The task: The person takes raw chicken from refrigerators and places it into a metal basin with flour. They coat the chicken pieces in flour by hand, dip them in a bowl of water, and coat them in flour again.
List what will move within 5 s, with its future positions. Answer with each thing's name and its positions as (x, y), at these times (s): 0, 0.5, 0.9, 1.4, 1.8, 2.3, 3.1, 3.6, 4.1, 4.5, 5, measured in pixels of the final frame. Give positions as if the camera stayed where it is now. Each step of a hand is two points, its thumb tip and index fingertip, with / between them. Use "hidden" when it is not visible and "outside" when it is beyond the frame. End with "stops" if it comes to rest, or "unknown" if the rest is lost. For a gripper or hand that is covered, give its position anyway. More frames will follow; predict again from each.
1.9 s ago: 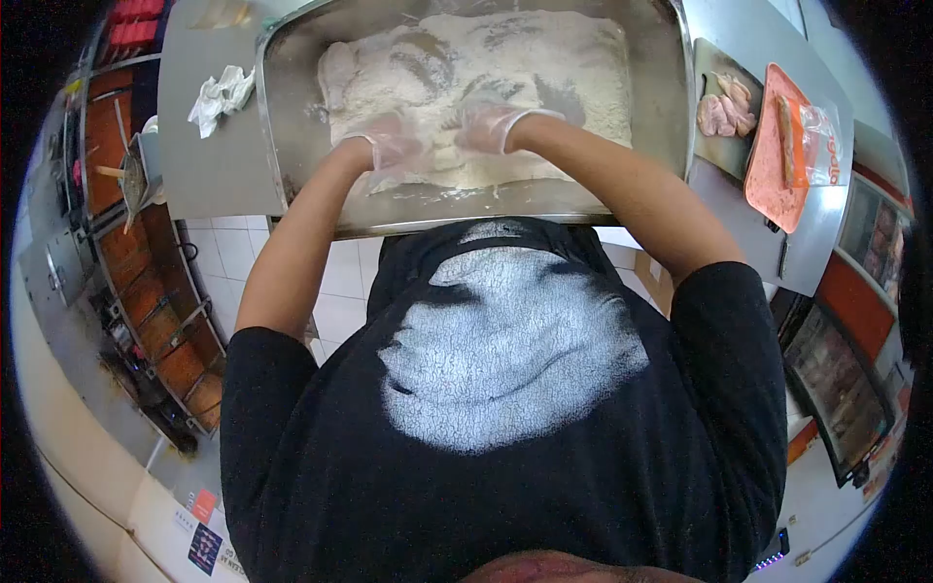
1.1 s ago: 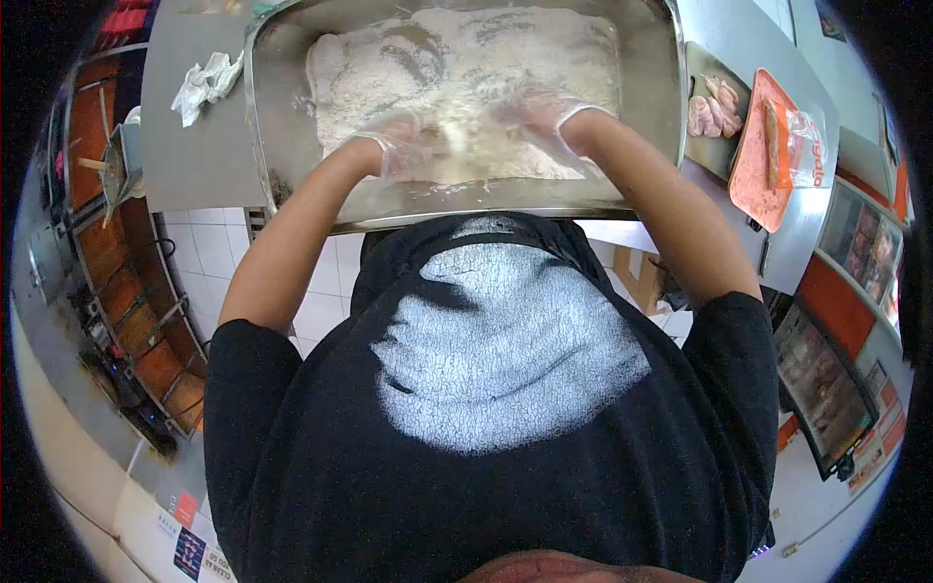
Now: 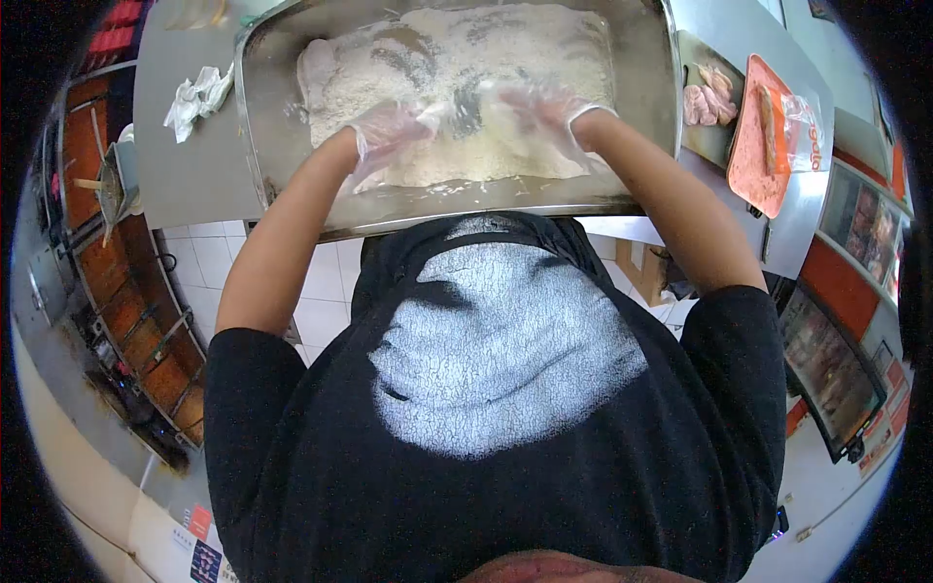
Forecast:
flour-coated chicken pieces: (432, 117) (446, 107) (446, 107) (487, 147) (475, 98) (466, 74) (457, 150) (456, 101) (444, 88) (437, 141) (436, 121)
left hand: (426, 134)/(423, 131) (460, 166)/(463, 160) (389, 120)/(373, 122) (484, 155)/(474, 161) (453, 68)/(473, 89) (441, 88)/(437, 84) (414, 142)/(402, 144) (430, 57)/(463, 73) (435, 75)/(435, 72) (349, 131)/(348, 129) (451, 130)/(440, 119)
right hand: (509, 107)/(521, 104) (455, 185)/(483, 166) (502, 137)/(496, 109) (485, 165)/(496, 157) (470, 81)/(478, 87) (464, 77)/(475, 71) (502, 125)/(496, 119) (465, 52)/(436, 88) (441, 80)/(442, 73) (554, 114)/(557, 106) (431, 174)/(452, 157)

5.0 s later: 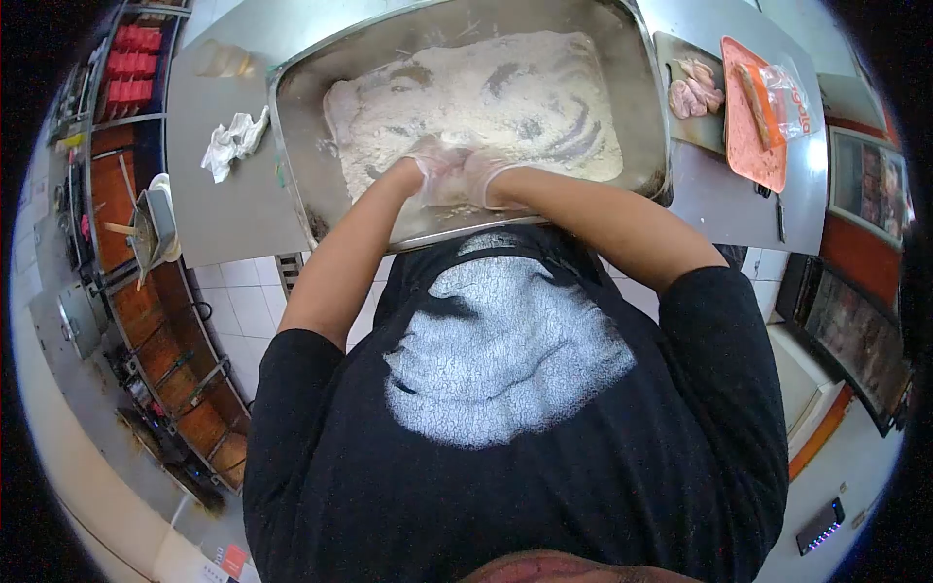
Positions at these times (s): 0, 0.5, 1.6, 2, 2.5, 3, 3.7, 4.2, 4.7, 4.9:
flour-coated chicken pieces: (455, 149) (454, 136) (442, 173) (441, 187) (414, 149) (390, 165) (443, 159) (447, 183) (433, 150) (437, 178)
large metal basin: (469, 117) (463, 125) (446, 134) stops
left hand: (470, 155)/(458, 148) (418, 100)/(445, 124) (417, 183)/(424, 162) (423, 166)/(424, 181) (396, 117)/(388, 131) (375, 166)/(377, 161) (401, 179)/(406, 176) (430, 175)/(432, 171) (402, 158)/(403, 147) (422, 195)/(429, 180)
right hand: (456, 193)/(473, 179) (477, 106)/(483, 116) (444, 174)/(439, 160) (431, 160)/(442, 167) (412, 138)/(416, 131) (390, 165)/(384, 151) (461, 128)/(481, 129) (424, 208)/(448, 189) (452, 153)/(442, 126) (440, 186)/(447, 174)

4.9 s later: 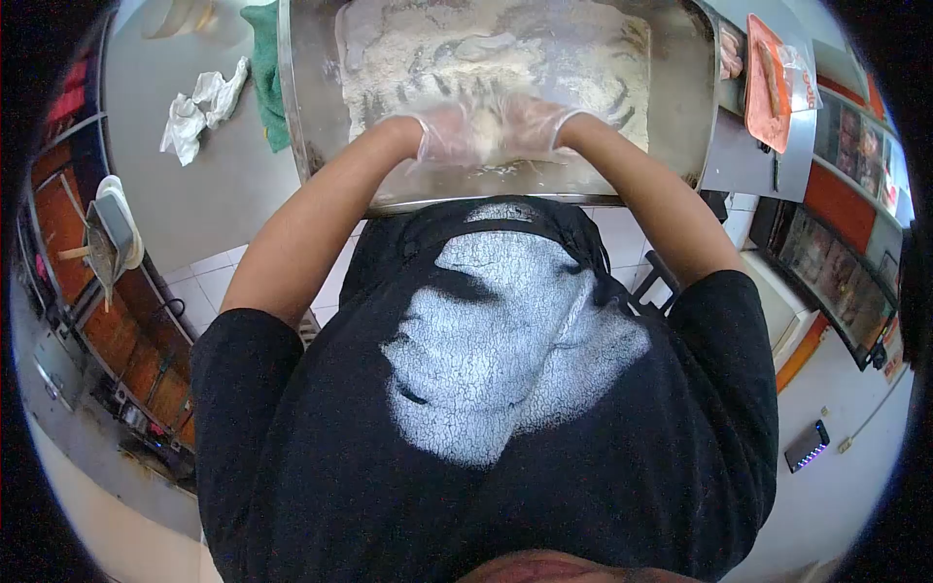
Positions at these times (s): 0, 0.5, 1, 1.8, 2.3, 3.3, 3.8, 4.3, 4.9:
flour-coated chicken pieces: (485, 128) (489, 143) (479, 23) (510, 132) (490, 128) (466, 128) (452, 129) (492, 123) (484, 110)
left hand: (478, 148)/(475, 130) (478, 153)/(467, 146) (473, 42)/(469, 9) (494, 101)/(477, 116) (487, 128)/(482, 123) (414, 4)/outside (453, 116)/(433, 104) (450, 140)/(447, 124) (456, 113)/(439, 94)
right hand: (500, 138)/(499, 124) (493, 156)/(504, 143) (482, 37)/(484, 27) (534, 155)/(552, 139) (491, 112)/(497, 117) (524, 31)/(518, 11) (524, 122)/(501, 112) (523, 161)/(536, 135) (524, 110)/(516, 87)

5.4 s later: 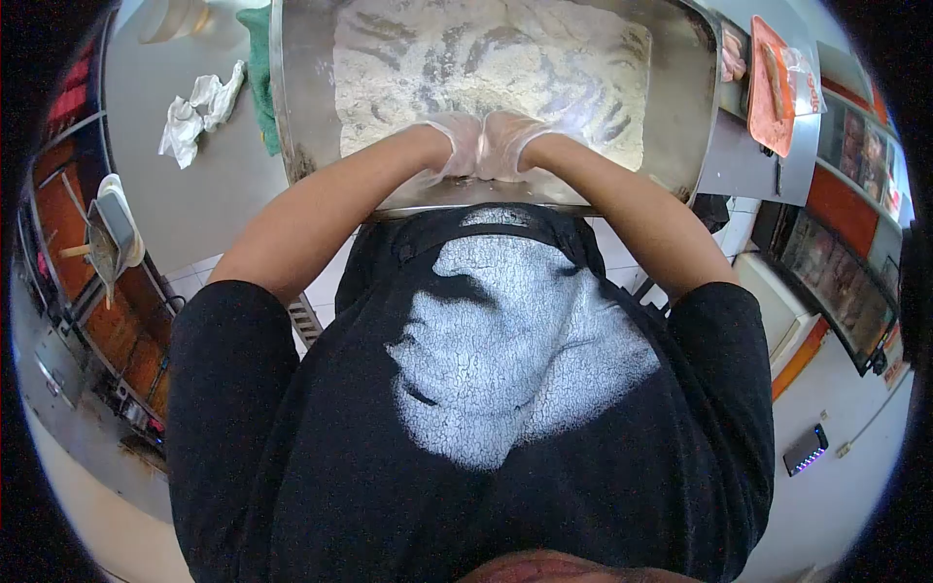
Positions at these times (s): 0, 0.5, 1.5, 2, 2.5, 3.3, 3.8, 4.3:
flour-coated chicken pieces: (483, 147) (485, 125) (505, 73) (495, 134) (479, 135) (484, 93) (493, 85) (481, 132)
left hand: (476, 169)/(469, 157) (477, 132)/(487, 126) (467, 76)/(460, 50) (471, 146)/(475, 132) (467, 146)/(461, 139) (415, 162)/(411, 150) (474, 105)/(468, 81) (467, 141)/(465, 128)
right hand: (485, 174)/(498, 152) (501, 140)/(502, 119) (555, 87)/(541, 63) (501, 130)/(492, 113) (480, 144)/(487, 131) (545, 140)/(548, 109) (503, 116)/(505, 77) (481, 150)/(488, 126)

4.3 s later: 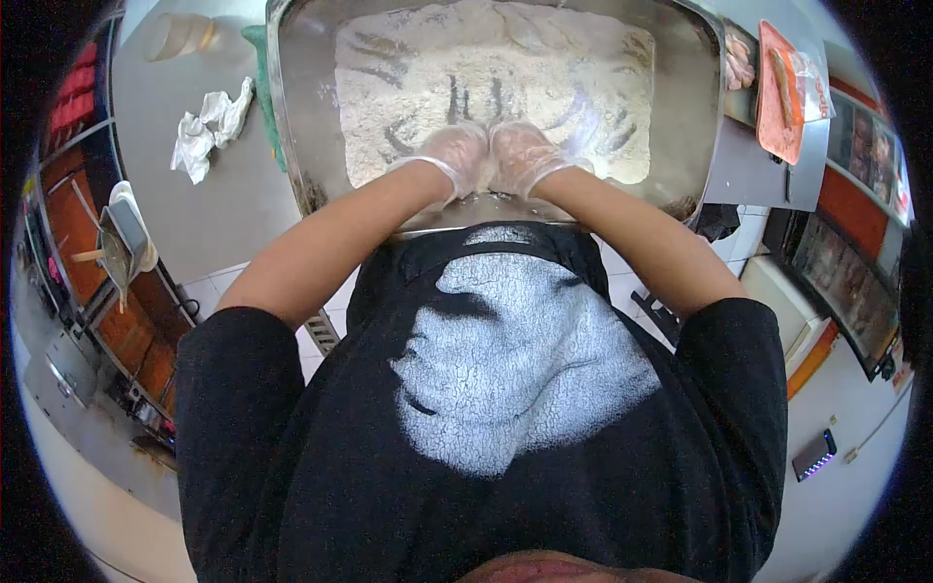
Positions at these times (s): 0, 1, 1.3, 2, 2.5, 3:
flour-coated chicken pieces: (490, 149) (478, 123) (487, 163) (490, 144) (472, 111) (503, 39)
left hand: (475, 159)/(473, 146) (460, 62)/(440, 32) (475, 184)/(479, 155) (476, 169)/(455, 152) (480, 167)/(472, 155) (478, 51)/(463, 34)
right hand: (489, 168)/(496, 143) (451, 65)/(448, 41) (498, 192)/(485, 164) (523, 166)/(513, 124) (459, 186)/(477, 167) (541, 37)/(544, 33)

